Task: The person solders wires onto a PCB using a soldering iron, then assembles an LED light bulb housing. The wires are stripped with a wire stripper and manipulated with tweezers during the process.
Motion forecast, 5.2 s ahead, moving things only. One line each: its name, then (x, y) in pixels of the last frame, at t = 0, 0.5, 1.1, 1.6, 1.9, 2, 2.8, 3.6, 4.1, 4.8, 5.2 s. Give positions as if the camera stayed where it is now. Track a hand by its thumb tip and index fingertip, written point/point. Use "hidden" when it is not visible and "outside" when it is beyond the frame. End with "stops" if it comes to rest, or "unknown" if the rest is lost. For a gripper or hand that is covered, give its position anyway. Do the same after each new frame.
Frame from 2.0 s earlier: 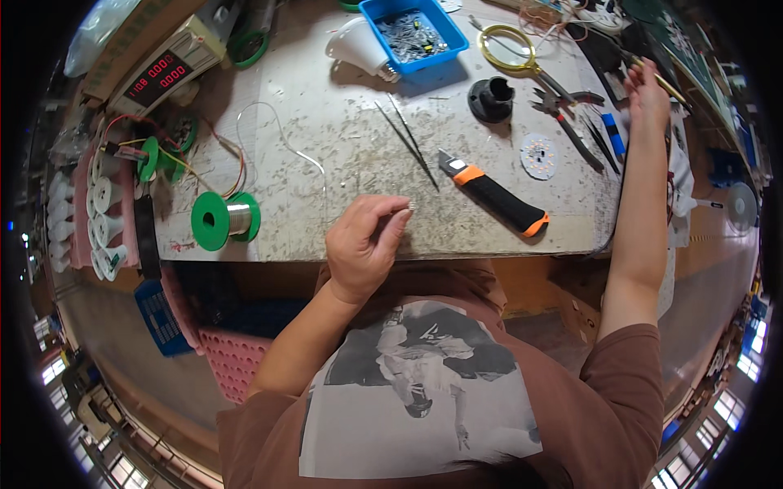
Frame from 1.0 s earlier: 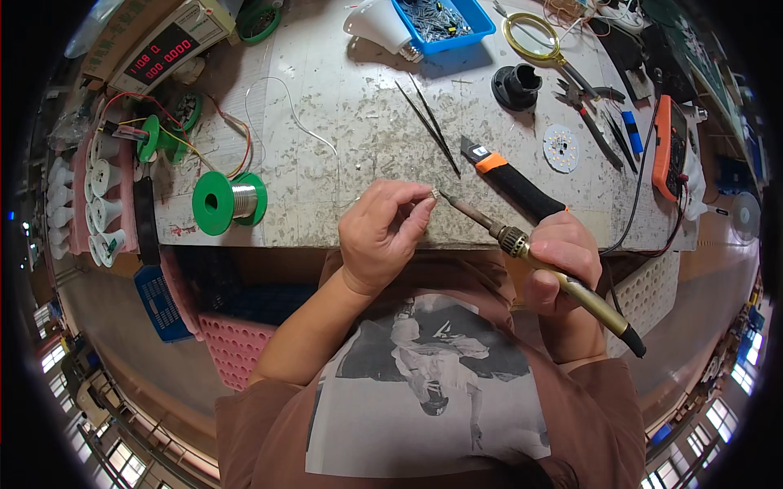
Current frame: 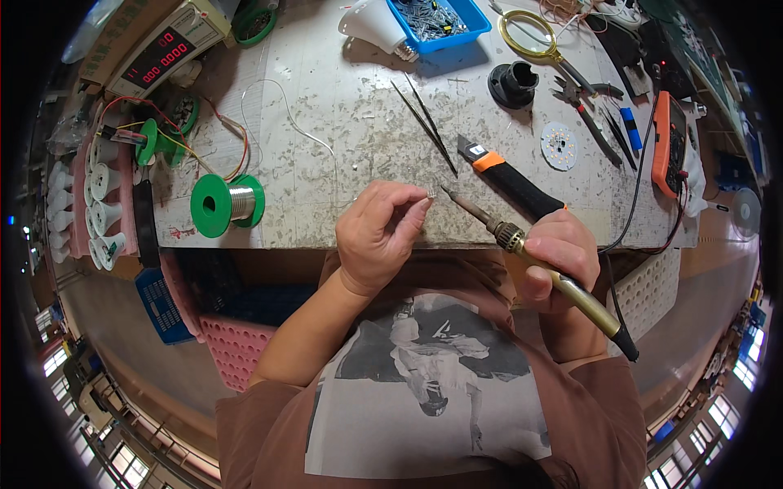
soldering iron with gold handle: (524, 248) (493, 181) (474, 171) (484, 164) (489, 165) (489, 165) (539, 242) (527, 252) (528, 254) (472, 181) (477, 192)
tiny white electronic component: (432, 196) (433, 209) (434, 213) (436, 207) (435, 210) (433, 209) (434, 204) (434, 204) (433, 203) (435, 203) (444, 209)
left hand: (425, 200)/(418, 194) (424, 210)/(419, 206) (427, 219)/(424, 212) (428, 217)/(425, 204) (429, 217)/(426, 203) (429, 217)/(425, 203) (426, 210)/(420, 202) (427, 210)/(419, 201) (430, 208)/(423, 199) (429, 208)/(424, 198) (436, 216)/(434, 206)
right hand: (517, 275)/(529, 244) (468, 237)/(470, 211) (442, 216)/(451, 195) (446, 209)/(459, 186) (446, 205)/(461, 185) (446, 206)/(460, 186) (544, 286)/(551, 230) (532, 273)/(531, 244) (531, 273)/(535, 246) (452, 213)/(452, 195) (454, 219)/(450, 205)

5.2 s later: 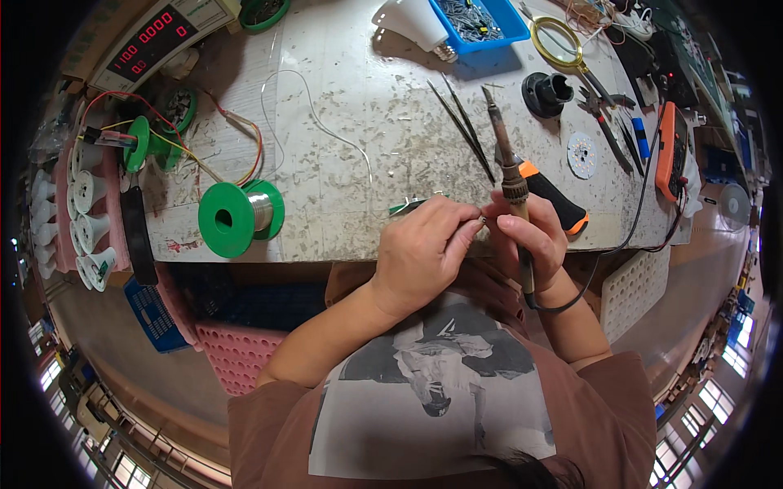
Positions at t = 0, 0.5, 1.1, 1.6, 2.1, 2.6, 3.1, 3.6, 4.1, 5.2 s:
soldering iron with gold handle: (517, 204) (504, 185) (498, 174) (490, 168) (480, 180) (497, 178) (509, 172) (503, 192) (514, 184) (508, 220)
tiny white electronic component: (482, 219) (484, 212) (472, 208) (469, 206) (470, 211) (470, 216) (470, 219) (473, 228) (477, 230) hidden
strand of silver solder wire: (319, 125) (317, 127) (399, 151) stops
left hand: (471, 225)/(471, 216) (387, 212)/(379, 201) (443, 233)/(444, 227) (451, 230)/(451, 223) (449, 232)/(451, 220) (439, 212)/(444, 204) (458, 222)/(451, 206) (439, 213)/(437, 194) (447, 235)/(449, 223) (458, 251)/(458, 238)
right hand: (489, 228)/(497, 219) (482, 209)/(486, 196) (481, 208)/(482, 183) (478, 210)/(476, 180) (477, 220)/(468, 189) (479, 218)/(485, 191) (486, 217)/(495, 188) (482, 228)/(487, 204) (481, 227)/(494, 201) (481, 266)/(482, 240)

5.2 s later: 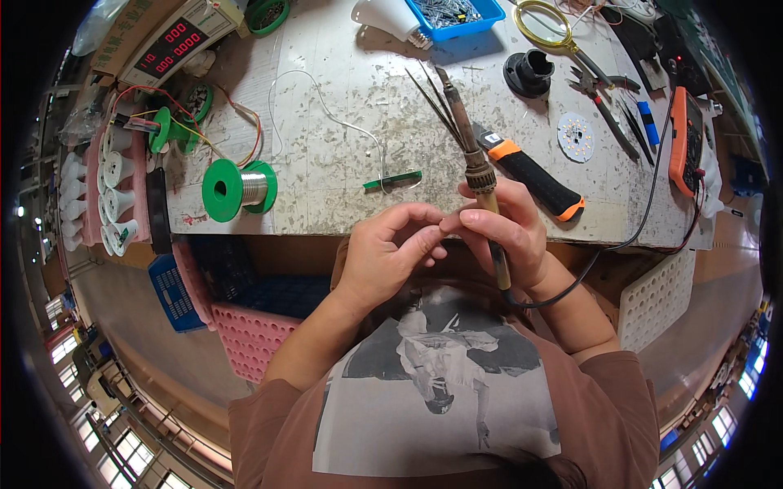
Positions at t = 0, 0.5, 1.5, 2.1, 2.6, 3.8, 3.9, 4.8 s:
soldering iron with gold handle: (486, 198) (608, 188) (686, 137) (549, 176) (533, 174) (548, 201) (552, 211) (520, 258)
tiny white electronic component: hidden hidden (431, 221) (437, 214) (439, 212) stops
left hand: (439, 231)/(441, 219) (421, 229)/(419, 218) (424, 227)/(420, 218) (430, 221)/(428, 212) (434, 217)/(430, 207) stops
right hand: (461, 247)/(452, 215) (591, 203)/(592, 170) (681, 129)/(681, 122) (582, 182)/(559, 166) (553, 174)/(534, 163) (561, 207)/(556, 192) (561, 220)/(562, 203) (507, 277)/(518, 259)

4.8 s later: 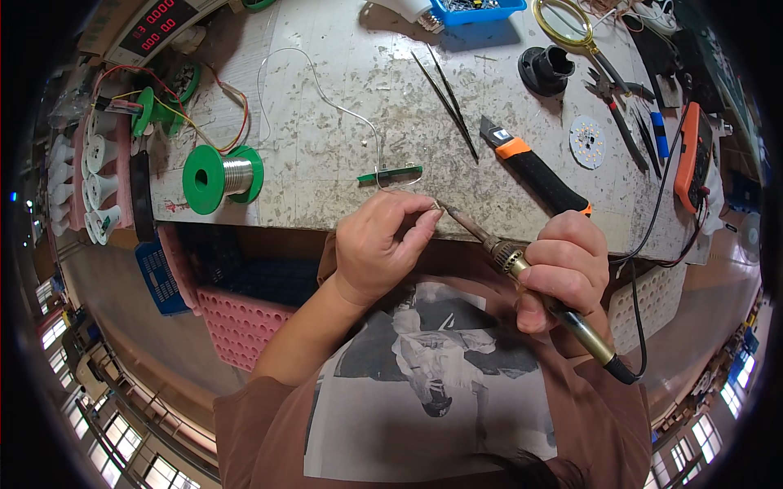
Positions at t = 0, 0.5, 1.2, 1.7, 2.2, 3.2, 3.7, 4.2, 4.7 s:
soldering iron with gold handle: (524, 271) (527, 267) (519, 273) (533, 270) (514, 187) (503, 157) (516, 172) (511, 173) (517, 190)
right hand: (509, 290)/(522, 272) (508, 303)/(526, 267) (508, 318)/(521, 279) (518, 310)/(534, 272) (487, 219)/(484, 206) (456, 201)/(468, 171) (460, 206)/(477, 182) (463, 217)/(470, 186) (465, 222)/(472, 198)

